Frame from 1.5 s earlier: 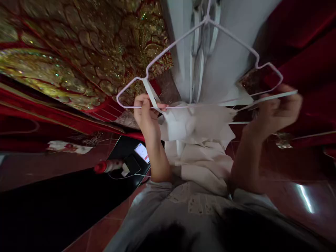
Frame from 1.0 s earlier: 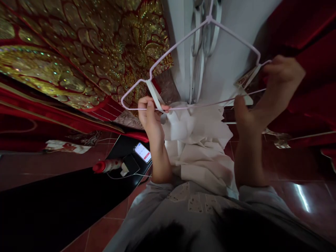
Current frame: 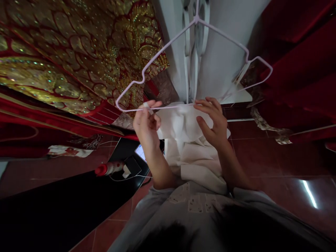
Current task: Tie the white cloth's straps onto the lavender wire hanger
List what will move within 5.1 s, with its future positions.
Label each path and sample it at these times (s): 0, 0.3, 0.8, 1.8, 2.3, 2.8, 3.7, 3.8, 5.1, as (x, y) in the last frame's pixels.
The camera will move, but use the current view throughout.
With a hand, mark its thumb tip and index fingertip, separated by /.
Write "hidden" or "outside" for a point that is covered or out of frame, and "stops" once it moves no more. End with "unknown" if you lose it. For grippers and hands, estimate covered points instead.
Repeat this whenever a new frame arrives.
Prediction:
left hand: (144, 105)/(152, 105) (146, 100)/(154, 112) (150, 104)/(157, 114) (149, 107)/(155, 108) (112, 96)/(122, 94) (134, 82)/(135, 77) (154, 102)/(150, 105) (155, 103)/(151, 106) (143, 107)/(147, 105)
right hand: (198, 119)/(193, 110) (229, 97)/(229, 86) (259, 69)/(266, 51) (200, 114)/(208, 89) (212, 111)/(224, 81) (219, 106)/(224, 81) (245, 84)/(265, 53) (247, 94)/(264, 70) (207, 114)/(205, 101)

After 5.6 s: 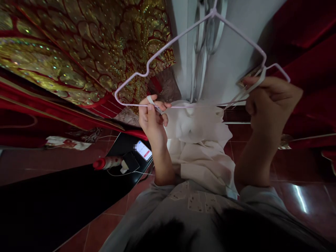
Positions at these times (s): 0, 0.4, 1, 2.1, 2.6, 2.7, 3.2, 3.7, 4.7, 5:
lavender wire hanger: (206, 67) (206, 67) (206, 65) (213, 65) (208, 66) (211, 67) (209, 67) (210, 68) (209, 66) (204, 67)
left hand: (152, 101)/(156, 100) (154, 101)/(156, 99) (128, 105)/(119, 97) (160, 96)/(161, 99) (161, 98)/(163, 104) (161, 98)/(163, 104) (162, 97)/(163, 104) (164, 98)/(164, 104) (140, 101)/(139, 95) (150, 96)/(155, 103)
right hand: (249, 88)/(247, 78) (294, 89)/(307, 77) (215, 114)/(224, 92) (219, 112)/(229, 95) (250, 83)/(264, 69) (253, 86)/(274, 61) (229, 103)/(254, 67) (250, 101)/(256, 89) (206, 119)/(200, 119) unknown

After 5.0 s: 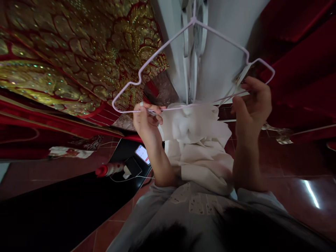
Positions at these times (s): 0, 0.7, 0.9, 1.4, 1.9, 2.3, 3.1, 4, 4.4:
lavender wire hanger: (193, 70) (196, 71) (201, 68) (202, 71) (205, 70) (209, 68) (199, 71) stops
left hand: (143, 103)/(149, 109) (144, 104)/(150, 109) (150, 105)/(154, 109) (128, 112)/(120, 107) (136, 89)/(135, 86) (144, 104)/(152, 108) (138, 105)/(146, 110) (112, 114)/(135, 105) (144, 109)/(151, 109)

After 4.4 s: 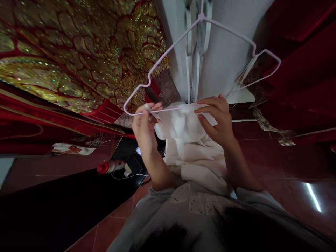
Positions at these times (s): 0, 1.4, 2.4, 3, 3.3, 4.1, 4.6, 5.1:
lavender wire hanger: (203, 68) (203, 68) (210, 69) (209, 72) (203, 72) (195, 80) (200, 77) (197, 76)
white cloth with straps: (190, 141) (194, 142) (191, 142) (194, 147) (198, 140) (196, 137) (202, 144) (196, 149)
left hand: (145, 107)/(152, 107) (145, 105)/(150, 111) (130, 117)/(129, 114) (150, 90)/(146, 96) (157, 106)/(154, 109) (146, 101)/(150, 106) (154, 106)/(155, 111) (163, 119)/(164, 115)
right hand: (198, 116)/(194, 116) (258, 71)/(270, 49) (209, 112)/(228, 89) (208, 115)/(226, 92) (208, 115)/(221, 92) (263, 96)/(297, 72) (259, 84)/(274, 72) (204, 123)/(198, 115)

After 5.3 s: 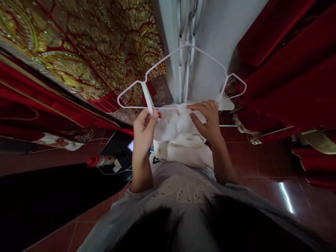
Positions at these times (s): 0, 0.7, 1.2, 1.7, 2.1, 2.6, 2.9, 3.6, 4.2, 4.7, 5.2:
lavender wire hanger: (185, 80) (176, 81) (179, 79) (183, 78) (190, 79) (190, 81) (192, 80) (188, 78) (184, 79) (187, 79) (184, 77)
white cloth with straps: (182, 135) (179, 137) (185, 135) (189, 133) (182, 136) (178, 136) (182, 136) (189, 132) (180, 134) (179, 135) (176, 133)
left hand: (159, 111)/(160, 114) (138, 99)/(151, 103) (148, 99)/(155, 108) (151, 101)/(158, 109) (143, 109)/(145, 104) (154, 95)/(147, 91) (141, 93)/(141, 94) (147, 103)/(151, 109) (150, 100)/(153, 108) (145, 108)/(157, 106) (130, 100)/(140, 98)
right hand: (190, 114)/(185, 109) (185, 118)/(180, 110) (214, 96)/(210, 95) unknown

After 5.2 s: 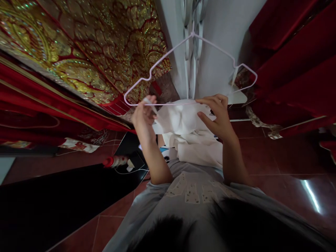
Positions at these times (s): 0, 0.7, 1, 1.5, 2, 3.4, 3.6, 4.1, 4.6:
lavender wire hanger: (192, 72) (186, 74) (188, 71) (200, 74) (198, 74) (192, 71) (191, 73) (196, 72) (200, 71)
white cloth with straps: (187, 132) (195, 133) (197, 129) (195, 135) (191, 133) (195, 129) (193, 130) (189, 133) (188, 130)
left hand: (138, 102)/(148, 99) (152, 96)/(161, 105) (152, 97)/(161, 106) (169, 104)/(169, 103) (137, 100)/(134, 93) (160, 98)/(150, 101) (160, 98)/(151, 101) (166, 105)/(166, 104) (124, 102)/(124, 94)
right hand: (197, 114)/(194, 104) (227, 86)/(223, 88) (258, 74)/(278, 57) (209, 105)/(208, 101) (210, 104)/(208, 104) (234, 79)/(240, 71) (224, 78)/(239, 61) (196, 112)/(195, 102) (203, 112)/(201, 102)

